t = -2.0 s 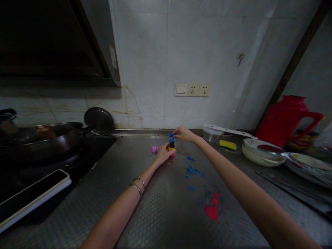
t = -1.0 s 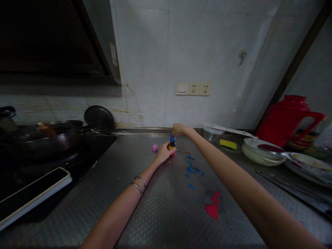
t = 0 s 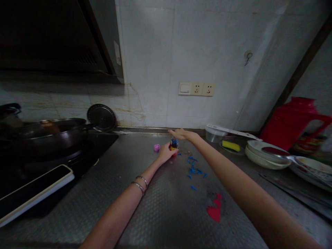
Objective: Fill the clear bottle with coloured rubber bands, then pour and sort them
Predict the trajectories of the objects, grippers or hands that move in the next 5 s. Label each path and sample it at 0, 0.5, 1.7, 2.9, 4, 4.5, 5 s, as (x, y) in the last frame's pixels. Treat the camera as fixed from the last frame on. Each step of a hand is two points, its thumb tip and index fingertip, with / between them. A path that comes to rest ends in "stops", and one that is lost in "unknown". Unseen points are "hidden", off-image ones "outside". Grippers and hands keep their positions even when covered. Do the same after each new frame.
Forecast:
right hand: (168, 131)/(173, 139) (175, 128)/(179, 135) (194, 156)/(189, 153) (196, 162)/(191, 163) (206, 175)/(198, 169) (204, 174)/(196, 167) (198, 189)/(190, 180)

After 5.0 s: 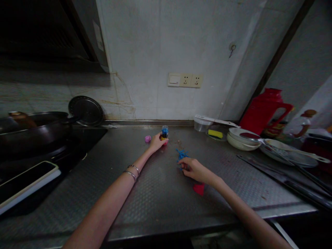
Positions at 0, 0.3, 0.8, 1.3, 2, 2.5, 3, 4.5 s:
right hand: (186, 171)/(178, 165) (185, 161)/(181, 157) (184, 158)/(178, 155) (183, 162)/(179, 151) (182, 162)/(178, 151) (184, 158)/(177, 152) (185, 156)/(180, 157) (164, 120)/(166, 127)

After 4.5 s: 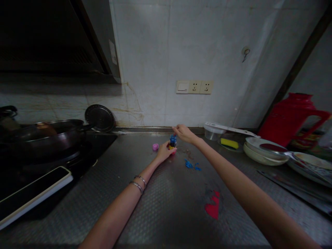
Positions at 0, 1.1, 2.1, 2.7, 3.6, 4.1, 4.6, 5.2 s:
bunch of blue rubber bands: (189, 165) (189, 165) (189, 165) (189, 165) (189, 165) (188, 161) (187, 162) (188, 155)
right hand: (172, 129)/(175, 136) (200, 169)/(193, 163) (190, 144)/(187, 141) (175, 133)/(173, 133) (180, 135)/(176, 132) (187, 165)/(187, 154) (190, 165)/(184, 154) (192, 158)/(187, 152)

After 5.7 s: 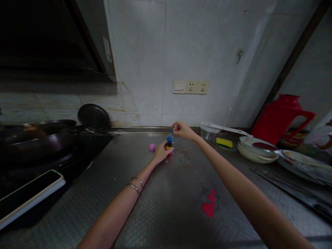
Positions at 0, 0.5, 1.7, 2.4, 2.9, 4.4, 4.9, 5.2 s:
pink bunny-ear bottle cap: (153, 147) (153, 147) (153, 147) (153, 147) (153, 147) (153, 147) (155, 140) (157, 135)
bunch of blue rubber bands: (173, 131) (169, 135) (170, 136) (170, 136) (170, 137) hidden hidden hidden
right hand: (175, 133)/(171, 128) (171, 133)/(169, 132) (175, 150)/(172, 148) (177, 146)/(173, 143) (172, 135)/(170, 134) (152, 145)/(148, 143) (150, 151)/(149, 150) unknown

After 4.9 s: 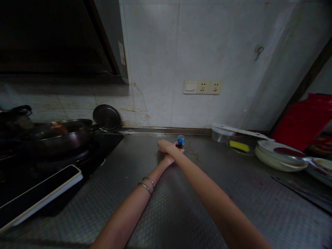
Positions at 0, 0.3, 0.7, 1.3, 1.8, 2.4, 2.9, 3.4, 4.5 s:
pink bunny-ear bottle cap: (165, 140) (168, 135) (171, 129) (181, 136) stops

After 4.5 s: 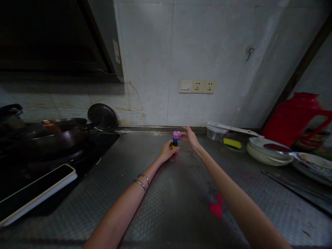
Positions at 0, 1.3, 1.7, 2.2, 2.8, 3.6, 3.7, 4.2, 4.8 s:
clear bottle with coloured rubber bands: (175, 144) (176, 144) (175, 144) (174, 145) (175, 144) (174, 143) (174, 144) (194, 141) (219, 148)
pink bunny-ear bottle cap: (177, 135) (177, 135) (176, 135) (176, 135) (176, 135) (176, 134) (175, 135) (197, 132) (222, 138)
left hand: (178, 149)/(177, 143) (179, 149)/(177, 144) (178, 148)/(177, 144) (178, 148)/(177, 143) (178, 148)/(177, 143) (177, 148)/(177, 142) (177, 148)/(177, 141) (176, 149)/(172, 138) (174, 150)/(172, 139)
right hand: (187, 126)/(181, 127) (181, 135)/(180, 128) (175, 138)/(178, 128) (174, 138)/(179, 129) (179, 134)/(182, 128) (177, 136)/(178, 131) (175, 140)/(176, 134) (193, 139)/(196, 135) (218, 144)/(222, 140)

